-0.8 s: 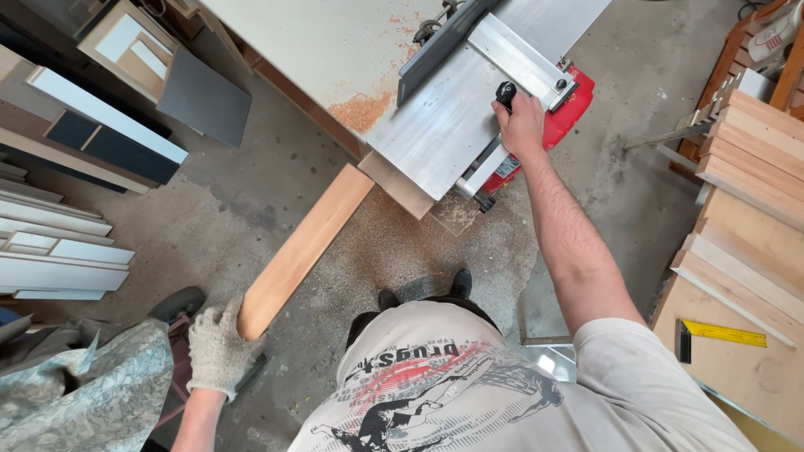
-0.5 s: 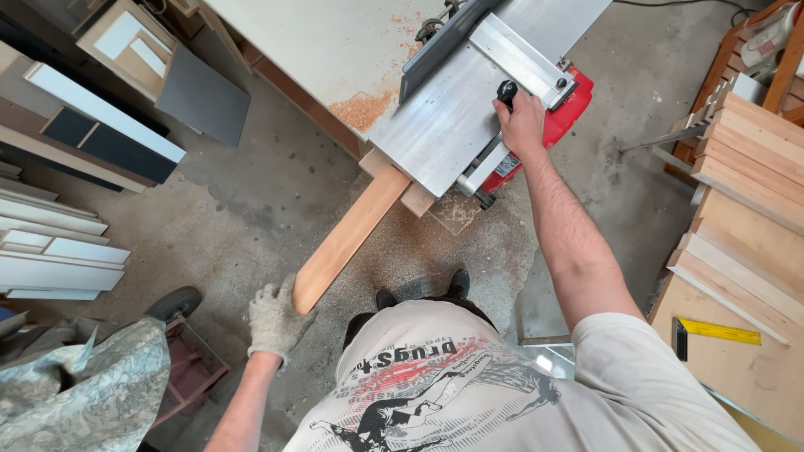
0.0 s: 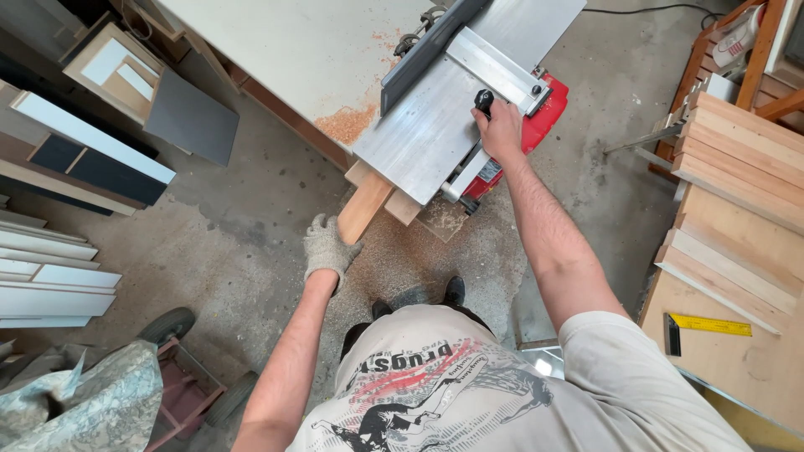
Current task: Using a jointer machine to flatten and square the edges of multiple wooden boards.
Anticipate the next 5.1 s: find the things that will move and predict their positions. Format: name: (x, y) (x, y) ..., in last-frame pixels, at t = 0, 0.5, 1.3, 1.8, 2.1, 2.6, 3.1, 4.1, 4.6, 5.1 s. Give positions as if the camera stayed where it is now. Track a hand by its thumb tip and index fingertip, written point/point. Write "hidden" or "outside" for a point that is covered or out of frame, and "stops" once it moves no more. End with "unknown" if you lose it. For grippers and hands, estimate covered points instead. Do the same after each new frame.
left hand: (362, 245)/(335, 220) (350, 249)/(323, 225) (357, 236)/(330, 211) (384, 257)/(339, 218) (383, 225)/(351, 198) (382, 216)/(352, 191) (381, 214)/(355, 191) (402, 214)/(391, 195) (399, 208)/(388, 191) (460, 169)/(460, 155)

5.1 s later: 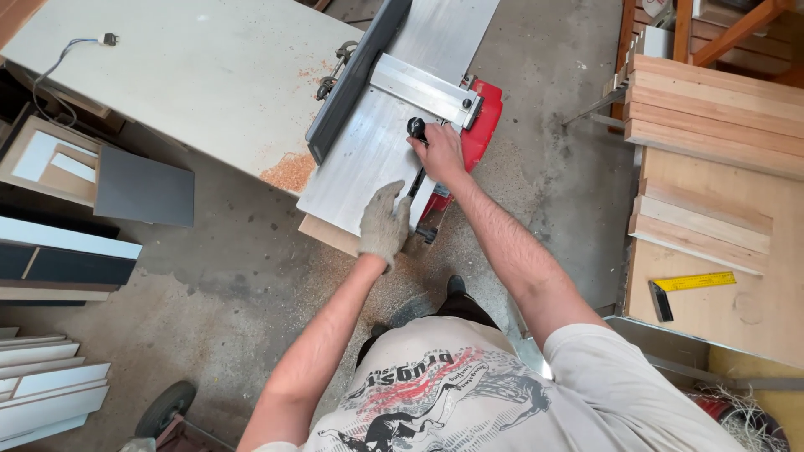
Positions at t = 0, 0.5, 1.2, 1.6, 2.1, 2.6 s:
left hand: (409, 198)/(406, 183) (445, 125)/(402, 126) (438, 128)/(402, 129) stops
right hand: (408, 141)/(426, 144) (459, 127)/(456, 105) outside/(474, 4) outside outside outside

